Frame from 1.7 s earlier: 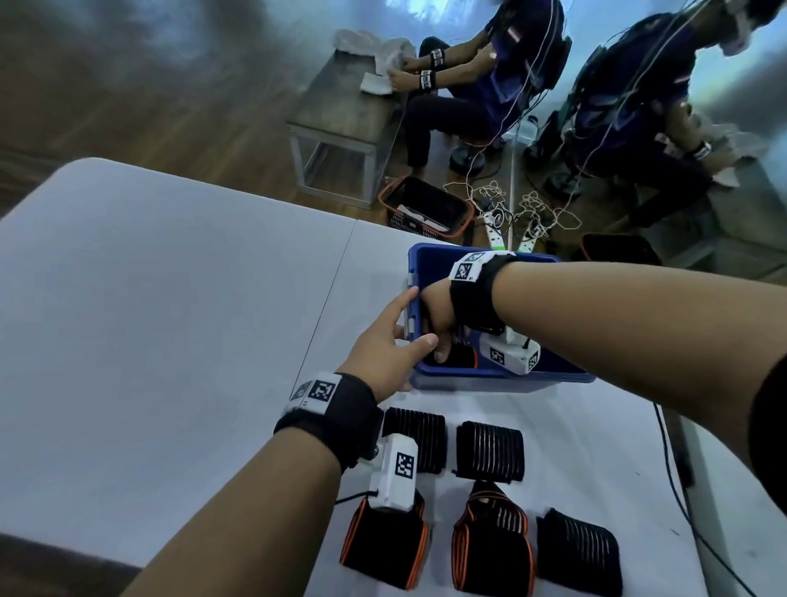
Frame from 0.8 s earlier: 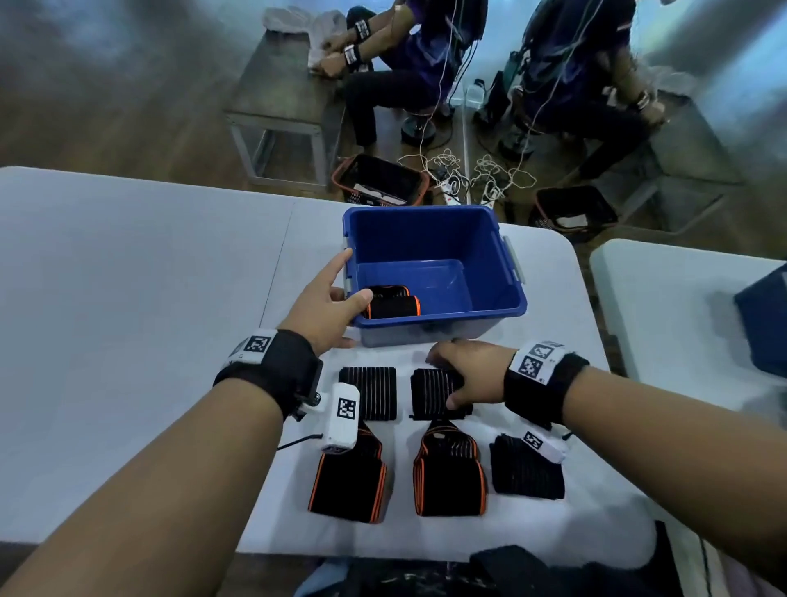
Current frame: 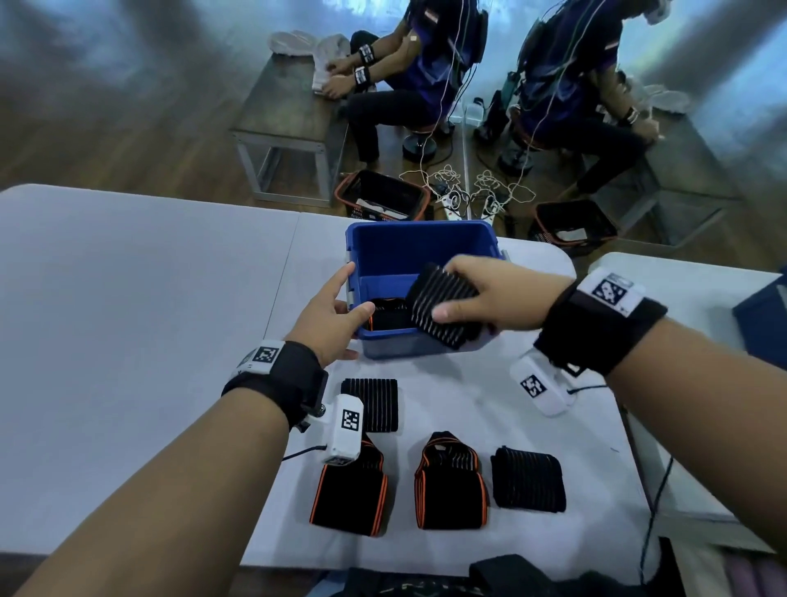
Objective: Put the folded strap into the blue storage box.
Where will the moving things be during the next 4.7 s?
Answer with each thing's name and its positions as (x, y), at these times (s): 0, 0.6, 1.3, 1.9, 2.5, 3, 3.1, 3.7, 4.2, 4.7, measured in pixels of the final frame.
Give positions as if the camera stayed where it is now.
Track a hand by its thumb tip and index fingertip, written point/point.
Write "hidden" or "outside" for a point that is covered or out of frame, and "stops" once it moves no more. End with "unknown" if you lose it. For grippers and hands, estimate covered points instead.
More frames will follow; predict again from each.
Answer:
black striped folded strap: (443, 305) (386, 276) stops
black striped folded strap: (529, 479) (529, 479) (529, 479) (529, 479) (525, 480) (524, 495) (525, 497) (511, 406) (449, 302) (451, 317)
right hand: (434, 313)/(445, 294) (398, 280)/(404, 273) (391, 274)/(409, 275) (431, 281)/(438, 282) (528, 485)/(516, 435) (520, 501)/(517, 468) (520, 502)/(520, 475) (506, 413)/(503, 389) (461, 299)/(446, 279) (439, 303)/(446, 301)

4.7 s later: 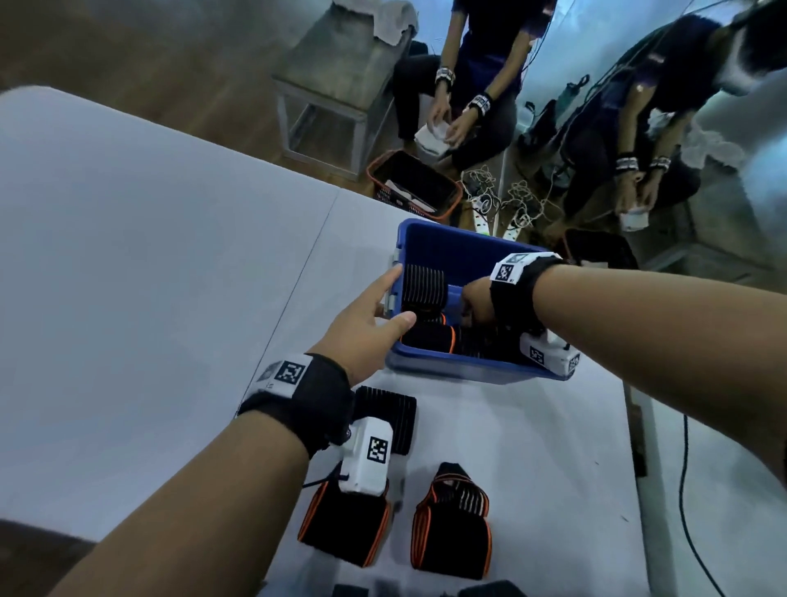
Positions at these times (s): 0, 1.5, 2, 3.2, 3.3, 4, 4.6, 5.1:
black strap with orange edges: (451, 526) (446, 527) (483, 437) (479, 310) (476, 309) (493, 327) stops
blue storage box: (480, 303) (484, 313) (484, 314) (474, 313) (473, 312) (480, 316) (489, 321) (489, 323)
right hand: (473, 324)/(481, 323) (464, 561)/(446, 488) (506, 472)/(503, 439) (472, 291)/(479, 282) (466, 293)/(472, 283) (493, 290)/(486, 265) (391, 432)/(389, 390) (386, 446)/(395, 404)

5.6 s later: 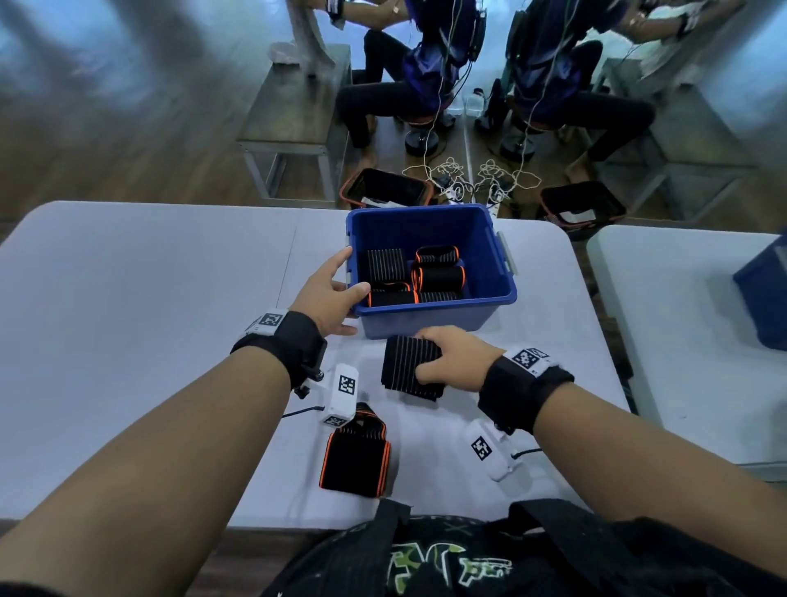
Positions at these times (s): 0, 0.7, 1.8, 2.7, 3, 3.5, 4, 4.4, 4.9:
black strap with orange edges: (439, 271) (439, 271) (439, 271) (439, 271) (439, 271) (436, 282) (442, 279) (452, 282) (452, 282)
black striped folded strap: (412, 367) (444, 287) (424, 312) (424, 312) (452, 315) stops
blue storage box: (429, 268) (435, 291) (438, 288) (437, 287) (435, 286) (437, 286) (434, 287) (440, 286) (441, 289)
left hand: (367, 286)/(350, 247) (365, 295)/(361, 269) (364, 287)/(361, 259) stops
right hand: (418, 373)/(413, 359) (451, 281)/(440, 281) (433, 307)/(417, 307) (431, 304)/(414, 304) (461, 304)/(455, 297) (460, 298)/(460, 295) (449, 278)/(445, 268) (401, 425)/(393, 410) (357, 466)/(353, 419)

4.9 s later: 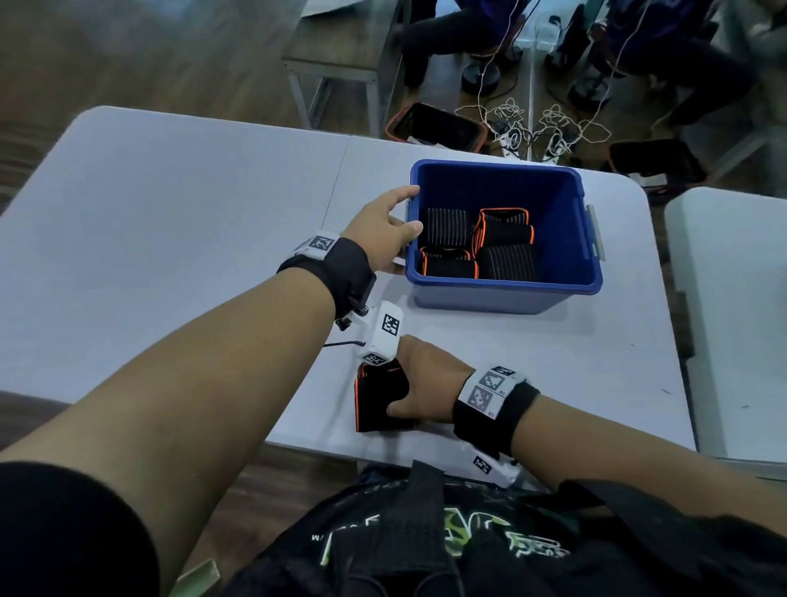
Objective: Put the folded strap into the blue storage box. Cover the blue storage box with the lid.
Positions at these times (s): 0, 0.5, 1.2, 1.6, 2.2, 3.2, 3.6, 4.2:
black strap with orange edges: (382, 396) (394, 400) (481, 196) (449, 213) (444, 229) (455, 228) stops
right hand: (391, 405)/(390, 360) (397, 414)/(397, 387) (490, 205)/(492, 184) (454, 211)/(453, 194) (451, 198)/(455, 198) (593, 246)/(594, 228) (593, 256)/(592, 225) unknown

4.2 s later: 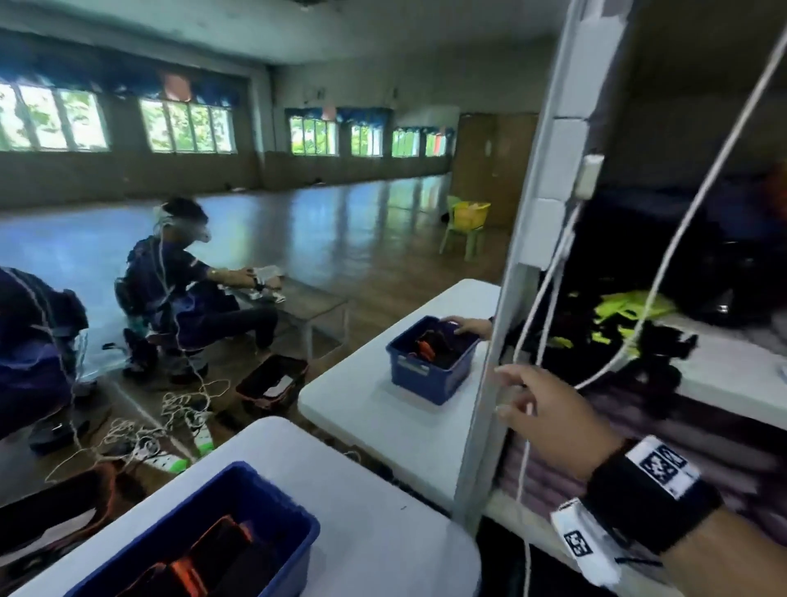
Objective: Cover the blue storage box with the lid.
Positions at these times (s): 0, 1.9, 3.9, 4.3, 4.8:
blue lid with black handle: hidden hidden hidden (295, 572) (239, 595)

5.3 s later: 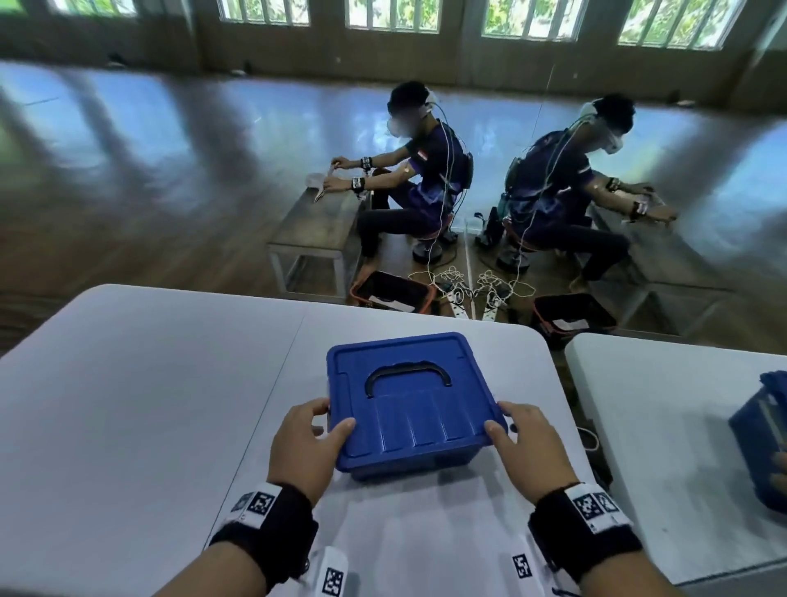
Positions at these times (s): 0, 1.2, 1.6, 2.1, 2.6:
blue storage box: (411, 416) (401, 408) (396, 412) (389, 415) (389, 416)
blue lid with black handle: (411, 396) (402, 387) (397, 392) (391, 395) (392, 396)
left hand: (349, 416)/(335, 398) (319, 385)/(313, 371) stops
right hand: (489, 421)/(495, 403) (495, 409)/(497, 403) (481, 408)/(473, 413) (465, 417)/(458, 420) (457, 410)/(466, 430)

